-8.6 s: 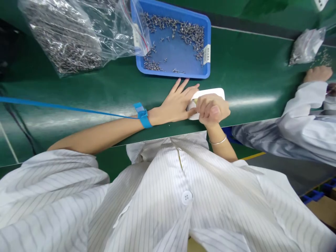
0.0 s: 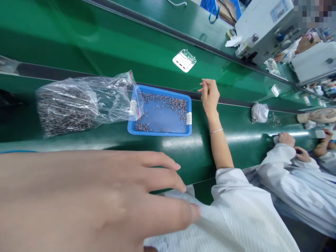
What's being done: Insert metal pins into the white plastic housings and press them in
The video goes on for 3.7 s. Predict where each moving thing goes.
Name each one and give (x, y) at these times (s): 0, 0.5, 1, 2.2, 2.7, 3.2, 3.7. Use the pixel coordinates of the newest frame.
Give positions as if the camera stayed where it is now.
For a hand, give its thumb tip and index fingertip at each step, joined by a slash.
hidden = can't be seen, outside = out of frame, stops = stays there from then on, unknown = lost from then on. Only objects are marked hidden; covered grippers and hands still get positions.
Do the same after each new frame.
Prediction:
yellow-handled pressing tool: (203, 96) (210, 98) (211, 120) hidden hidden hidden (199, 128)
right hand: (206, 82)/(201, 81) (224, 94)/(220, 88) (218, 127)/(215, 123) (186, 127)/(183, 124) (193, 130)/(191, 128) (194, 130)/(190, 129) (177, 137)/(177, 135)

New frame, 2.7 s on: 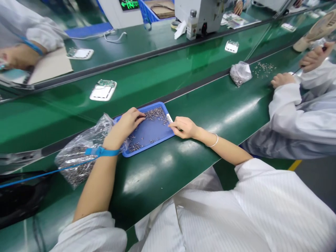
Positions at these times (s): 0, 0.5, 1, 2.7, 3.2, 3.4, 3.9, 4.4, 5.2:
yellow-handled pressing tool: hidden hidden (185, 121) hidden hidden (177, 149) (211, 130) (226, 131) (183, 163)
white plastic housing: hidden hidden hidden hidden hidden (234, 105) (234, 105) (226, 117) (183, 153)
left hand: (145, 117)/(146, 116) (142, 114)/(144, 113) (170, 146)/(170, 144) unknown
right hand: (172, 127)/(169, 127) (173, 126)/(170, 127) (168, 139)/(169, 138) unknown

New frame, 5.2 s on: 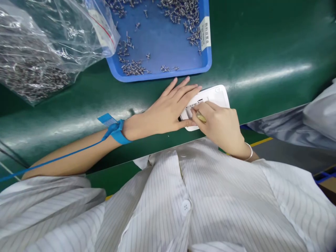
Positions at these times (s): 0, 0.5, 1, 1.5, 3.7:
white plastic housing: (206, 106) (205, 106) (204, 107) (203, 113) hidden
left hand: (202, 126)/(205, 90) (201, 128)/(206, 92) (201, 129)/(205, 91) (194, 110)/(203, 86) unknown

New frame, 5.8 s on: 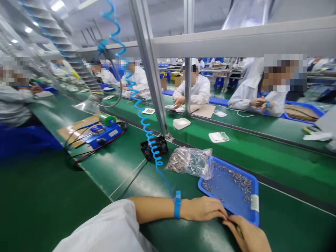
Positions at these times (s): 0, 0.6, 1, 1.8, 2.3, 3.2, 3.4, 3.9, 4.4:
yellow-handled pressing tool: hidden (239, 228) (241, 227) outside outside outside outside stops
white plastic housing: hidden outside outside outside (256, 238) (237, 232) (237, 232) (234, 232) (232, 230)
left hand: (224, 219)/(227, 220) (224, 220)/(228, 223) (226, 214)/(229, 213) outside outside/(244, 230) outside/(247, 234) outside/(247, 235) outside/(248, 238) unknown

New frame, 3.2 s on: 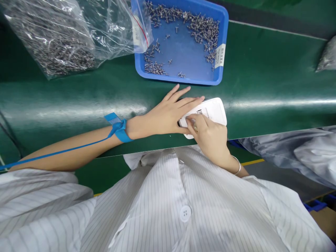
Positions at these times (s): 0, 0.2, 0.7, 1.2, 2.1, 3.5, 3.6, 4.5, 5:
yellow-handled pressing tool: (195, 125) (197, 126) (198, 128) (198, 127) (210, 129) (189, 110) (189, 110) (238, 85) (260, 73)
white plastic housing: (205, 115) (205, 114) (199, 115) (195, 115) (191, 120) (180, 117) (180, 117) (194, 123) (254, 127)
right hand: (191, 120)/(192, 121) (191, 119)/(194, 122) (190, 120)/(192, 124) (191, 120)/(192, 120) (239, 113)/(208, 136) (232, 72)/(195, 91) (233, 73)/(199, 92) unknown

